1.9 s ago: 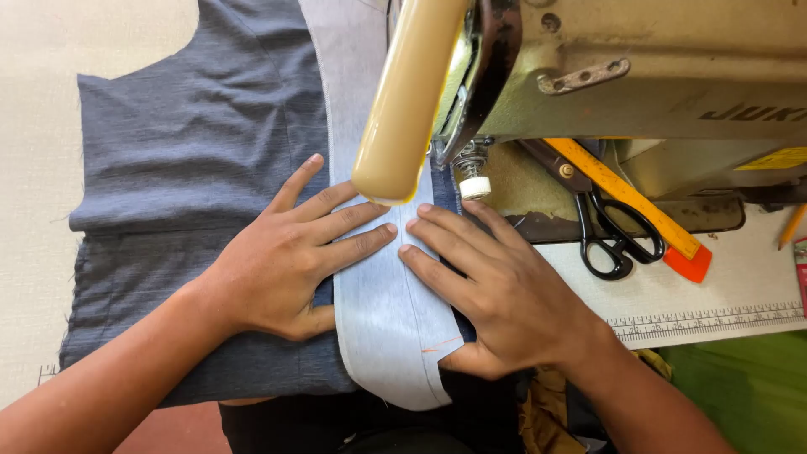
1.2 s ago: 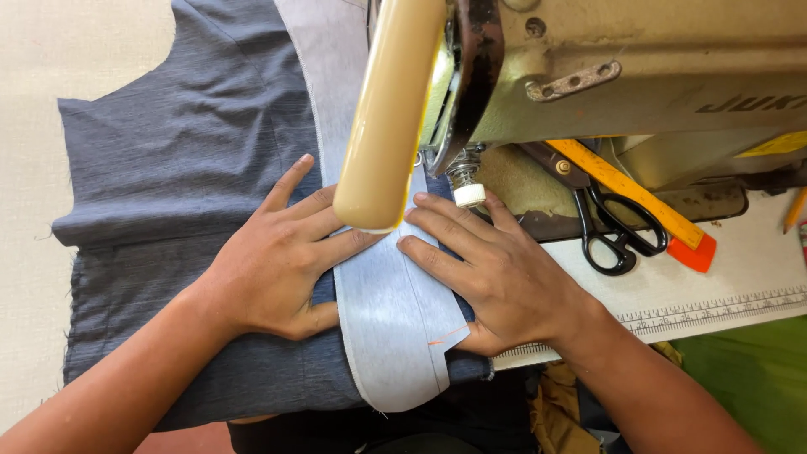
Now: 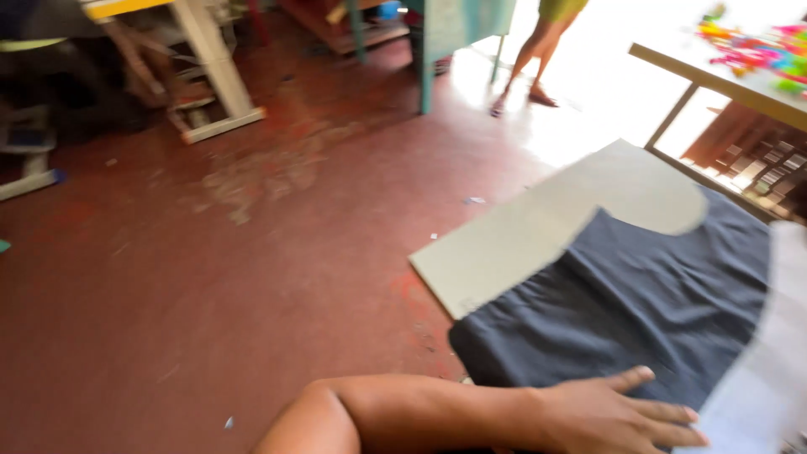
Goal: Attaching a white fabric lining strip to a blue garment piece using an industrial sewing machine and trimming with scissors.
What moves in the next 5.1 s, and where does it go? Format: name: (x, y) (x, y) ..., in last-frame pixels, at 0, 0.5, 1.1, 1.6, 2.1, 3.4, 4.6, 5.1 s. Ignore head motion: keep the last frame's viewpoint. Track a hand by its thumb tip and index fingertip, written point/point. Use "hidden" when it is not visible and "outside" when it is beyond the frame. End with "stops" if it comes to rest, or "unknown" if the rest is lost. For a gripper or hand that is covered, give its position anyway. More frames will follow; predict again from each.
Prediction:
blue garment piece: (637, 309) (640, 300) (620, 311) (628, 308) (646, 316) (619, 404) (640, 423) (625, 421)
white fabric lining strip: (769, 372) (763, 366) (752, 412) (748, 404) (761, 422) outside outside outside
left hand: outside (629, 450)/(684, 437) outside outside/(695, 435) outside/(697, 436) outside outside outside

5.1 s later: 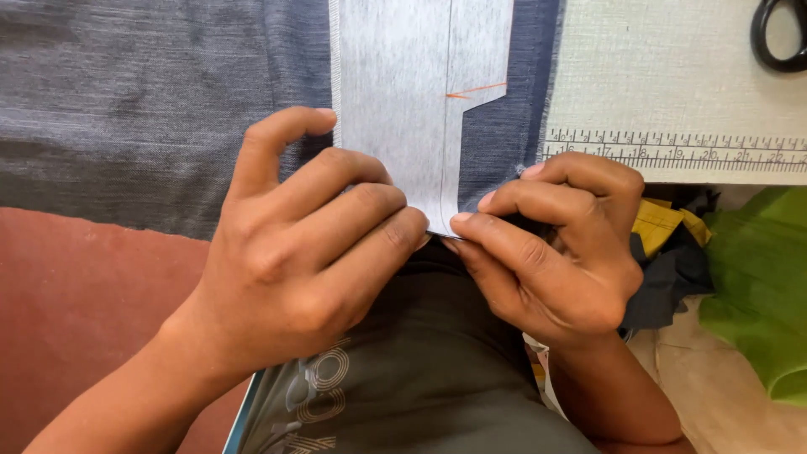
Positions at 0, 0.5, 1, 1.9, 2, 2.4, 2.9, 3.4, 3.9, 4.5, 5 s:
blue garment piece: (164, 101) outside outside outside outside outside outside outside outside outside outside
white fabric lining strip: (406, 88) (420, 1) outside outside outside outside outside outside outside outside outside
left hand: (408, 209)/(404, 226) (448, 239)/(393, 244) (367, 150)/(395, 121) (327, 188)/(443, 92) (284, 126)/(426, 3) (279, 131)/(490, 10) (292, 165)/(415, 48) outside (362, 32)/outside (377, 12)/outside (400, 107)/outside
right hand: (453, 225)/(457, 210) (472, 244)/(455, 235) (469, 242)/(472, 245) (464, 245)/(465, 239) (474, 246)/(474, 238) (515, 227)/(507, 225) (443, 253)/(484, 186) (427, 281)/(470, 166) (447, 125)/(467, 34) (450, 145)/(470, 81) (463, 127)/(494, 106)

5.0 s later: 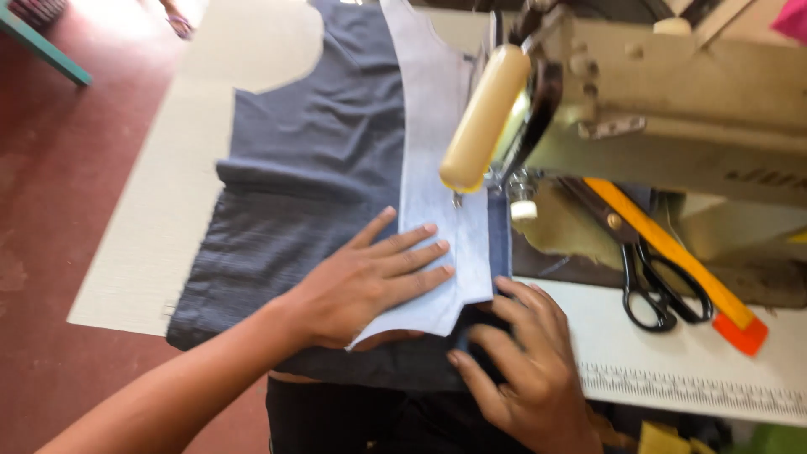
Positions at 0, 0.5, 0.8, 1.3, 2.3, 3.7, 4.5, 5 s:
blue garment piece: (315, 189) (311, 186) (309, 182) (317, 175) (305, 165) (316, 139) (321, 182) (315, 204)
white fabric lining strip: (435, 195) (428, 204) (435, 222) (440, 235) (434, 219) (429, 247) (445, 226) (443, 232)
left hand: (424, 333)/(453, 270) (369, 348)/(447, 279) (399, 279)/(416, 214) (398, 283)/(413, 212) (436, 241)/(430, 204) (427, 206)/(453, 161) (415, 308)/(433, 267) (415, 312)/(431, 271)
right hand: (455, 348)/(470, 338) (466, 360)/(451, 310) (460, 360)/(449, 307) (464, 359)/(451, 303) (460, 360)/(447, 302) (460, 336)/(449, 270) (455, 308)/(471, 254) (453, 316)/(493, 250)

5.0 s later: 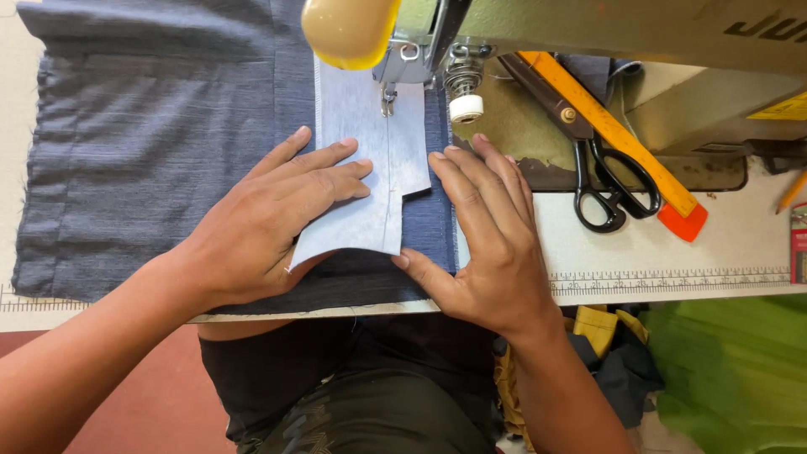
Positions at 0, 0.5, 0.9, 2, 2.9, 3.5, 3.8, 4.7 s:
blue garment piece: (177, 120) (174, 132) (172, 122) (165, 60) (166, 18) (161, 8) outside outside
white fabric lining strip: (372, 145) (372, 147) (370, 137) (364, 190) (355, 185) (339, 151) (335, 137) (365, 163)
left hand: (350, 249)/(364, 196) (311, 223)/(364, 198) (328, 236)/(365, 202) (370, 166)/(387, 107) (366, 146)/(393, 70) (362, 121)/(352, 70) (363, 101)/(351, 52) (377, 142)/(352, 98)
right hand: (396, 248)/(437, 161) (399, 253)/(419, 174) (421, 260)/(410, 191) (381, 297)/(387, 222) (378, 277)/(387, 205) (381, 263)/(396, 189) (378, 257)/(391, 172) (381, 253)/(392, 146)

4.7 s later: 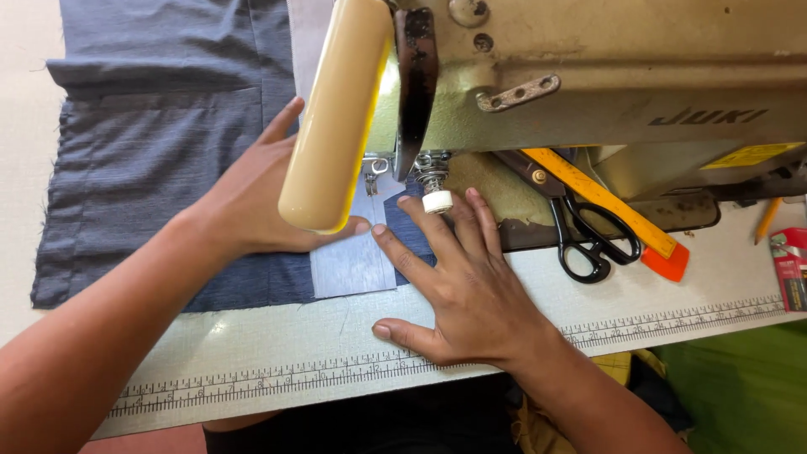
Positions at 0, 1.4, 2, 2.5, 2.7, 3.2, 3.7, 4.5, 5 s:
blue garment piece: (170, 120) (164, 130) (159, 141) (95, 233) (43, 279) (15, 345) (25, 355) (22, 364) (24, 318)
white fabric lining strip: (353, 246) (350, 240) (352, 242) (270, 207) (246, 230) (224, 263) (213, 281) (205, 287) (185, 182)
black-handled scissors: (565, 204) (565, 204) (565, 204) (565, 204) (565, 204) (552, 200) (535, 352) (386, 421) (354, 435)
left hand: (363, 225)/(338, 186) (364, 213)/(358, 165) (364, 212)/(363, 166) (294, 365)/(313, 263) (265, 431)/(283, 325) (281, 437)/(256, 382) (275, 446)/(258, 427) outside/(244, 441) (128, 349)/(143, 346)

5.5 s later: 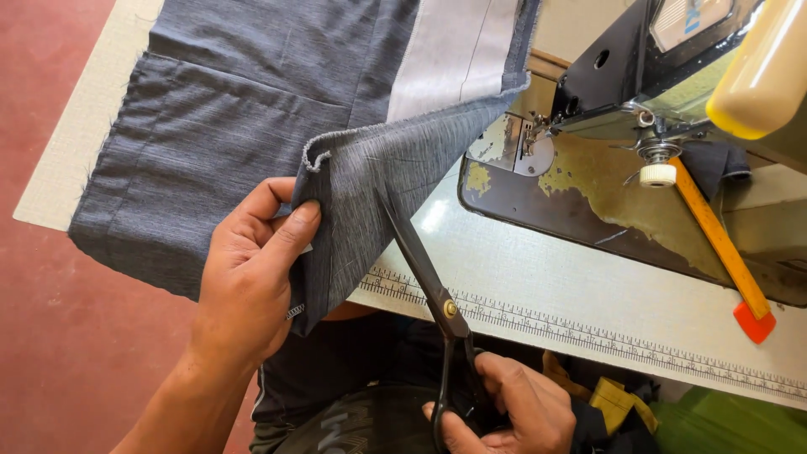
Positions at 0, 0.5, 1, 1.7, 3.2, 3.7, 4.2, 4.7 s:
blue garment piece: (258, 120) (269, 103) (236, 100) (276, 76) (237, 131) (344, 205) (365, 190) (309, 199)
white fabric lining strip: (454, 57) (461, 40) hidden hidden (404, 205) (431, 213) (454, 233) (412, 207)
black-handled scissors: (454, 328) (487, 313) (628, 316) (666, 268) (679, 241) (679, 241) (679, 241) (654, 239)
left hand: (313, 207)/(320, 204) (283, 201)/(290, 201) (58, 157)/(66, 135) (153, 210)/(170, 178) (394, 231)/(402, 158) (418, 421)/(418, 334) (443, 279)/(456, 271) (445, 257)/(457, 247)
right hand: (432, 395)/(474, 364) (464, 382)/(498, 354) (599, 366)/(630, 352) (635, 326)/(679, 309) (565, 338)/(580, 309) (388, 318)/(395, 220) (590, 295)/(619, 248) (646, 309)/(680, 273)

